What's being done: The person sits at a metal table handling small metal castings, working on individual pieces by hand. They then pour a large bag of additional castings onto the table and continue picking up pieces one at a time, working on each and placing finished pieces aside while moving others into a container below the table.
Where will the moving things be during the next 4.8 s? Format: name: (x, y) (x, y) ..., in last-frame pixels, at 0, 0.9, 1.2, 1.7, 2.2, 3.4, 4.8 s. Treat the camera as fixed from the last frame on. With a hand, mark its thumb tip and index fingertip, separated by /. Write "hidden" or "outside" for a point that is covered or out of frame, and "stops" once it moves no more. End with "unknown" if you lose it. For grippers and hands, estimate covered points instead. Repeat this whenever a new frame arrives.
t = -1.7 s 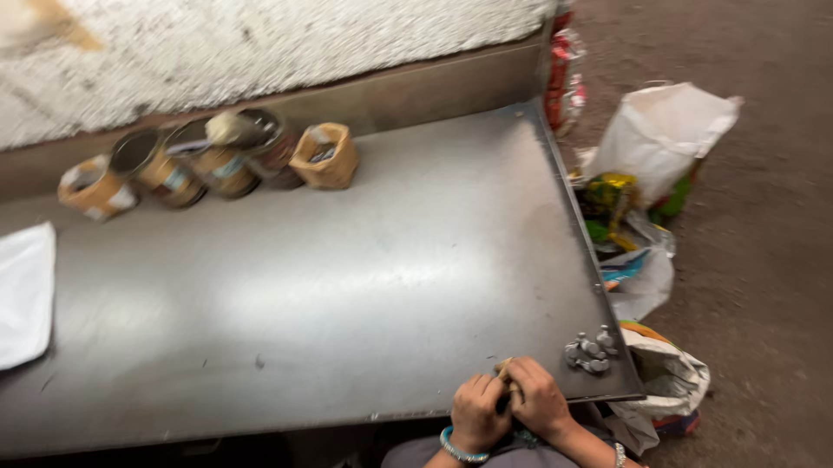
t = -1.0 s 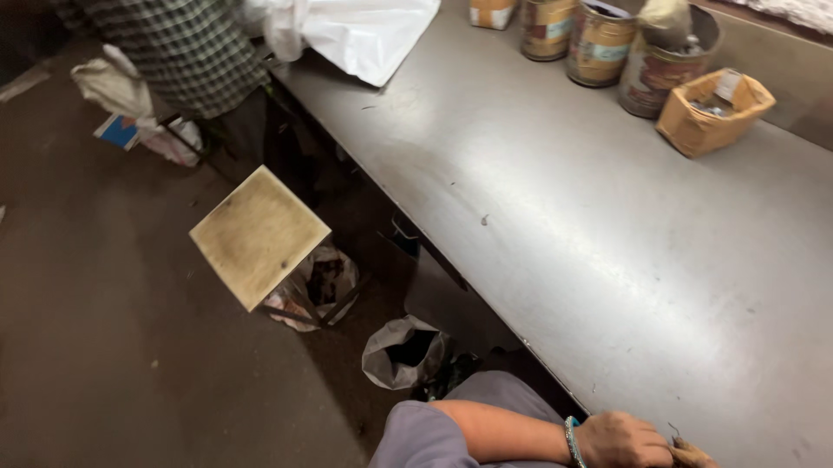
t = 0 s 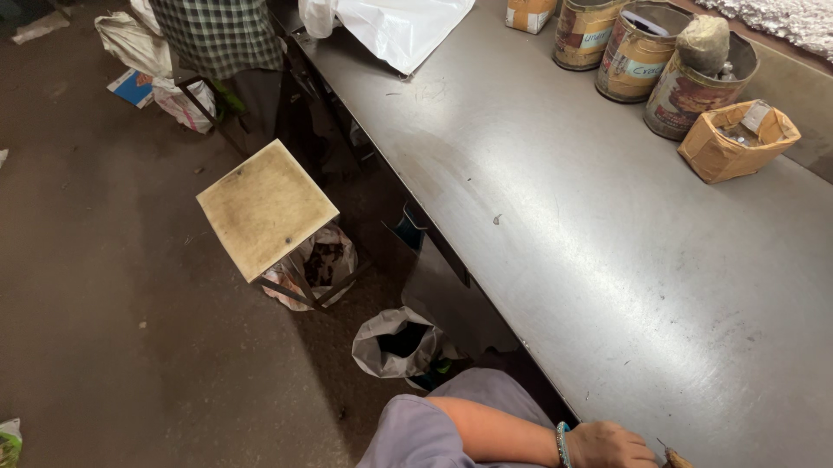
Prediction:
left hand: outside/(665, 467) outside outside outside stops

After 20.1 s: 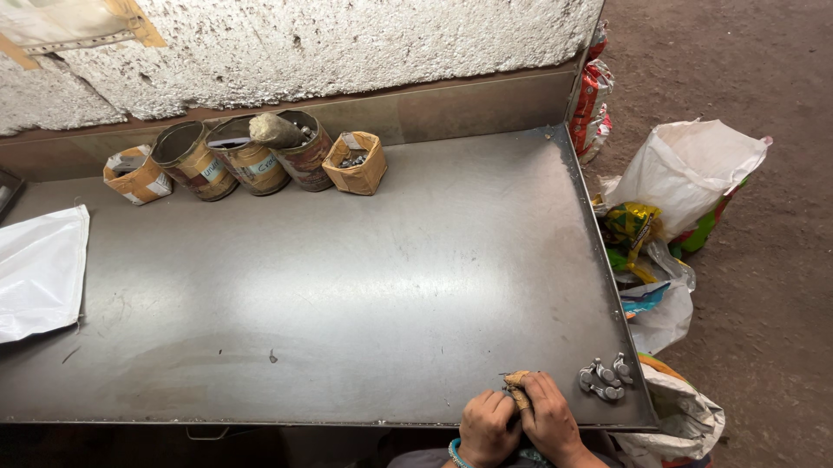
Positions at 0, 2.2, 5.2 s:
left hand: (517, 411)/(509, 415) (503, 371)/(501, 365) unknown

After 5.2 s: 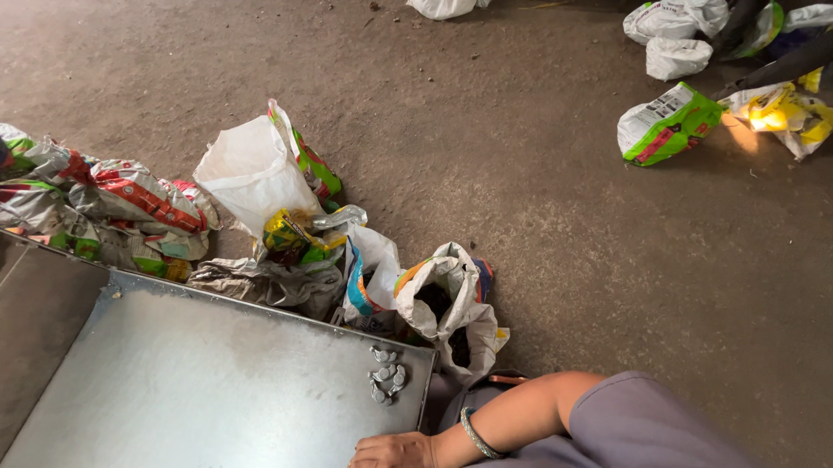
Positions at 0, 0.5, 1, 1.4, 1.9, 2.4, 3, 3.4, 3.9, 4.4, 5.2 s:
small grey metal casting: hidden hidden hidden outside (364, 464) (367, 464) (371, 466) (366, 466) stops
right hand: outside outside outside outside/(354, 467) (364, 459)/(349, 454) (365, 441)/(351, 437) (366, 445)/(357, 447) (371, 448)/(361, 448) (372, 456)/(363, 455) stops

